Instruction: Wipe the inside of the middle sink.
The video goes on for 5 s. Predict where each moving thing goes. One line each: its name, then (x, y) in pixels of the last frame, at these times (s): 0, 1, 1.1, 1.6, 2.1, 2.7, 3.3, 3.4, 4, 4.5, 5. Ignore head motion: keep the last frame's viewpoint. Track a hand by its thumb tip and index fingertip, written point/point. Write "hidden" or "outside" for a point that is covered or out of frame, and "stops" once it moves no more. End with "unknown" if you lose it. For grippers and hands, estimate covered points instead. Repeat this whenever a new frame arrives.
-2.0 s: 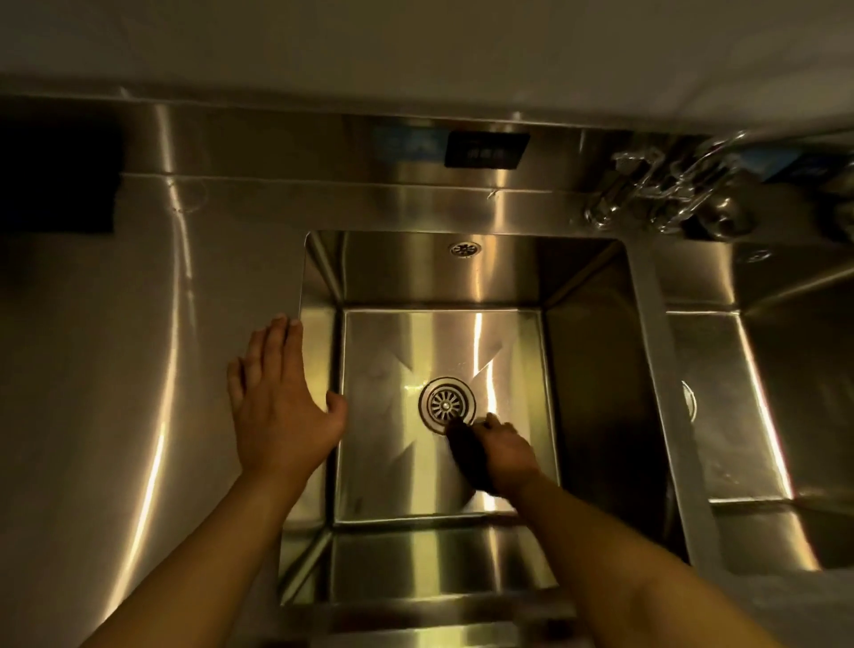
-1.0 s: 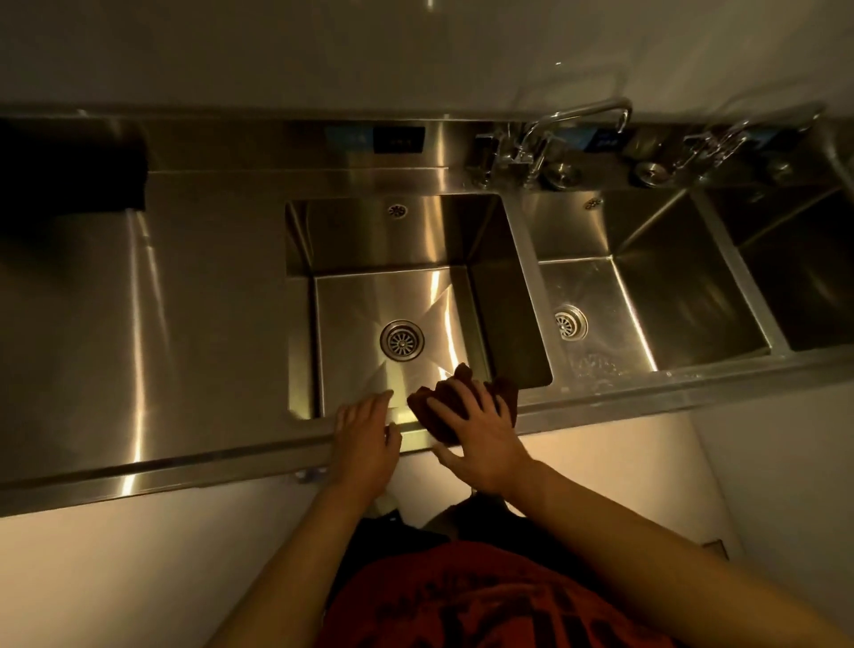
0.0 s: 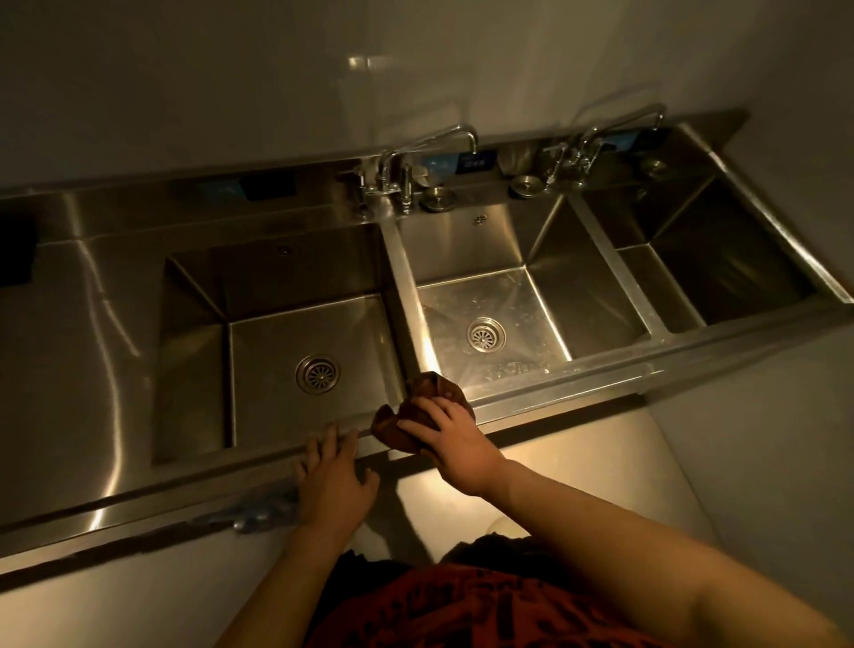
reddish-brown cleaning cloth: (422, 410) (603, 364) (573, 371) (462, 396) (521, 381) (675, 333) (663, 323) (651, 308) (577, 209) (588, 220) (640, 321)
left hand: (372, 471)/(354, 430) (500, 449)/(483, 396) (495, 451)/(482, 398) (421, 458)/(415, 411) (503, 446)/(490, 407) (655, 384)/(645, 350) (648, 370)/(636, 351) (644, 358)/(629, 340) (640, 325)/(635, 301) (645, 326)/(636, 302) (608, 338)/(594, 325)
right hand: (425, 451)/(402, 419) (586, 392)/(574, 358) (555, 397)/(545, 369) (447, 428)/(435, 404) (524, 407)/(502, 385) (671, 351)/(657, 335) (653, 336)/(646, 318) (640, 317)/(632, 300) (572, 215)/(570, 203) (584, 229)/(581, 218) (630, 348)/(621, 320)

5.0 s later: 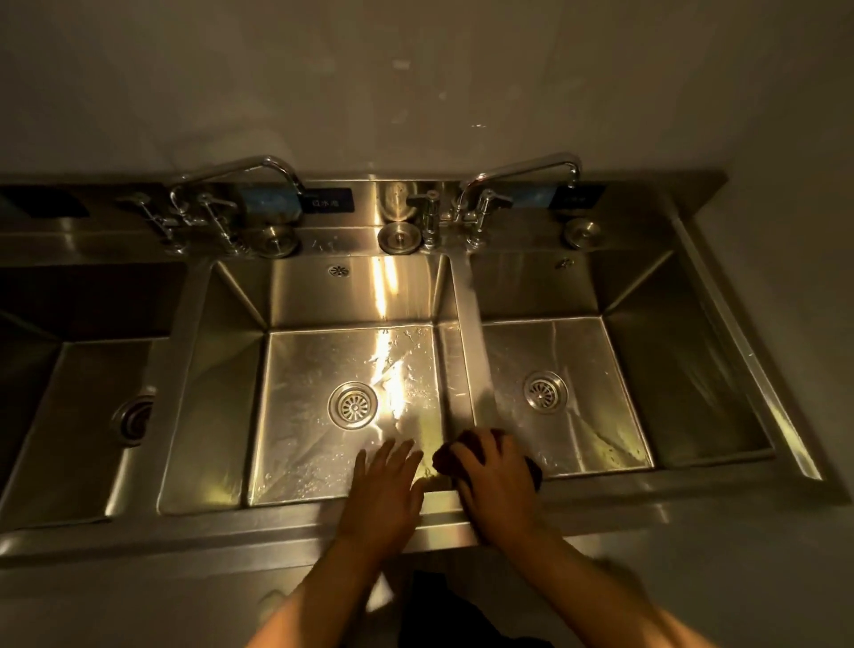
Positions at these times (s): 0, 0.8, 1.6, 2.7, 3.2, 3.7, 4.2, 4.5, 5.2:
reddish-brown cleaning cloth: (480, 454) (276, 464) (207, 434) (230, 417) (238, 373) (225, 486) (373, 487) (324, 492) (312, 493)
left hand: (419, 476)/(422, 446) (191, 396)/(172, 366) (172, 352)/(180, 370) (174, 349)/(183, 369) (173, 349)/(184, 371) (173, 352)/(183, 372) (172, 350)/(184, 375) (172, 350)/(186, 374) (172, 353)/(177, 374)
right hand: (456, 491)/(453, 450) (264, 482)/(266, 454) (203, 419)/(225, 398) (228, 389)/(231, 391) (234, 367)/(248, 355) (225, 491)/(235, 494) (376, 489)/(386, 490) (321, 492)/(334, 498) (300, 501)/(303, 498)

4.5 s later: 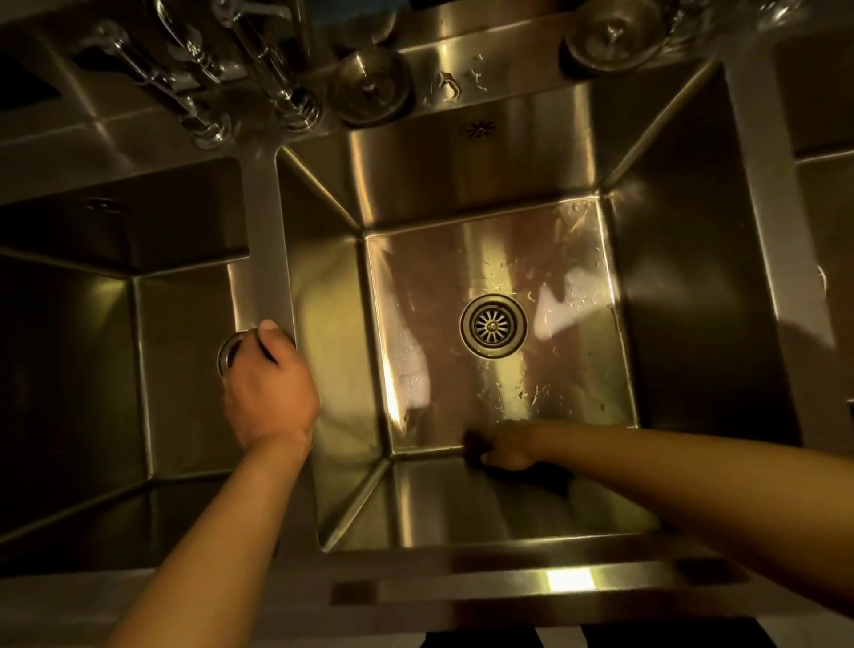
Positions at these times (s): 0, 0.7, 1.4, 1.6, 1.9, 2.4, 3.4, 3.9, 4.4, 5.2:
reddish-brown cleaning cloth: (484, 449) (465, 444) (509, 460) (551, 472) (692, 397) (632, 201) (548, 240) (596, 132) (559, 193) (482, 203)
left hand: (260, 321)/(287, 342) (261, 322)/(274, 340) (351, 335)/(303, 270) (369, 348)/(310, 274) (372, 348)/(334, 299) (363, 351)/(340, 329) (366, 347)/(348, 334) (367, 347)/(350, 336) (363, 347)/(347, 335) (366, 348)/(349, 344)
right hand: (484, 455)/(495, 452) (456, 459)/(452, 446) (520, 474)/(511, 472) (569, 489)/(558, 483) (671, 444)/(649, 419) (623, 239)/(608, 219) (581, 270)/(561, 263) (641, 161)/(636, 151) (584, 197)/(591, 181) (502, 226)/(500, 223)

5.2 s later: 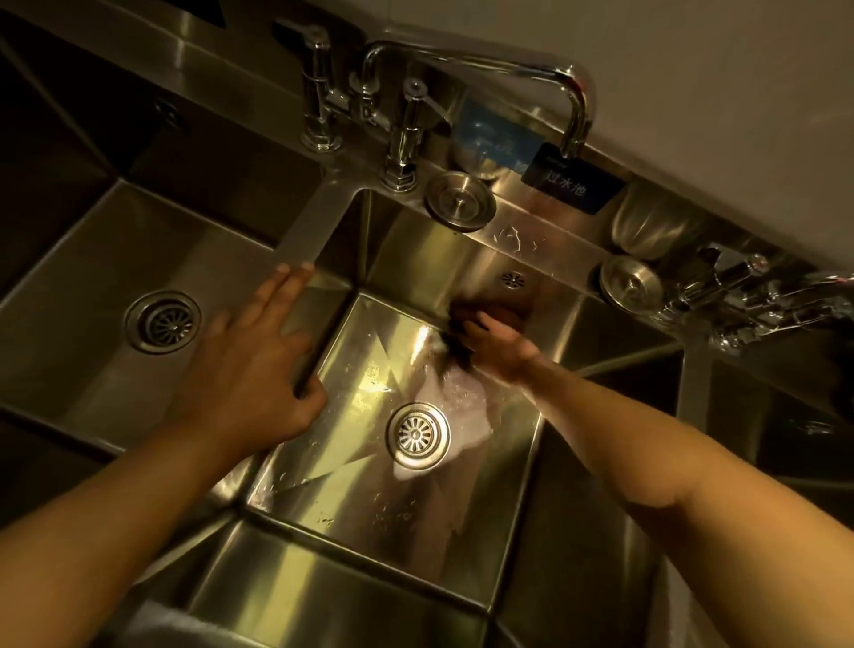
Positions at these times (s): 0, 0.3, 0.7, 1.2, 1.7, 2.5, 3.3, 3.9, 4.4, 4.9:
reddish-brown cleaning cloth: (475, 331) (558, 384) (515, 387) (347, 392) (410, 486) (309, 457) (497, 404) (419, 546) (289, 479) (465, 393)
right hand: (480, 359)/(479, 354) (541, 408)/(531, 387) (499, 391)/(521, 379) (325, 426)/(330, 386) (429, 501)/(406, 480) (289, 499)/(291, 465) (490, 414)/(497, 404) (420, 570)/(399, 542) (271, 508)/(264, 474) (470, 390)/(470, 379)

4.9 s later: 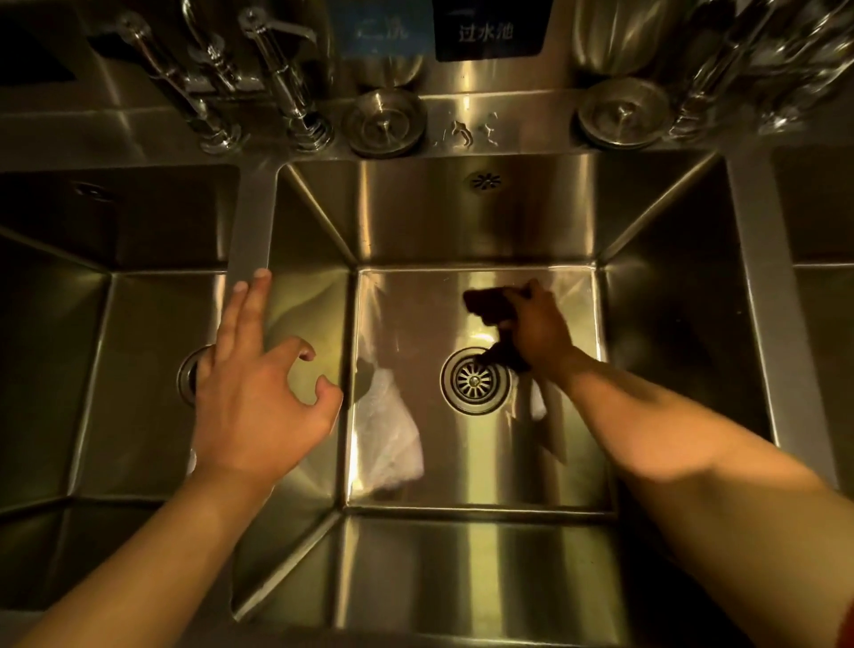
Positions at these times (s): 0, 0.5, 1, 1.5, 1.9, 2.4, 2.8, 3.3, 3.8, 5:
reddish-brown cleaning cloth: (502, 321) (478, 302) (372, 451) (386, 335) (375, 438) (497, 421) (486, 304) (374, 453) (399, 309) (389, 441)
right hand: (505, 316)/(501, 305) (457, 323)/(486, 285) (382, 466)/(365, 438) (398, 380)/(382, 320) (366, 472)/(361, 427) (526, 438)/(491, 403) (468, 330)/(492, 291) (378, 461)/(365, 447) (413, 318)/(386, 289) (405, 429)/(393, 400)

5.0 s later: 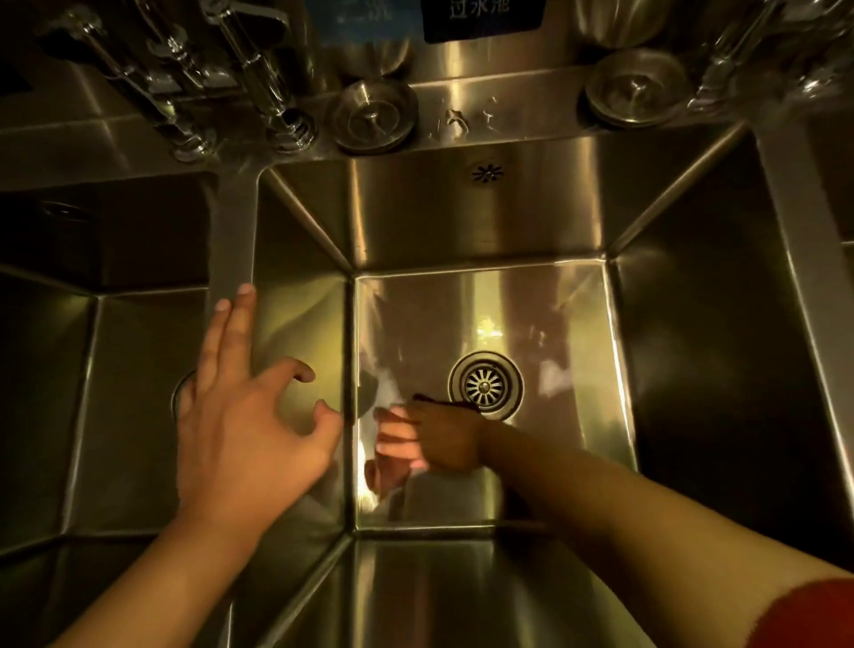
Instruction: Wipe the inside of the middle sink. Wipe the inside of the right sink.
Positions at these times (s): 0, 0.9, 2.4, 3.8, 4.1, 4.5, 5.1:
reddish-brown cleaning cloth: (398, 457) (570, 276) (336, 595) outside outside outside outside
left hand: (330, 414)/(321, 393) (326, 415)/(318, 390) (314, 433)/(311, 382) outside outside outside outside
right hand: (414, 443)/(400, 412) (563, 295)/(575, 264) outside/(360, 560) outside outside outside outside

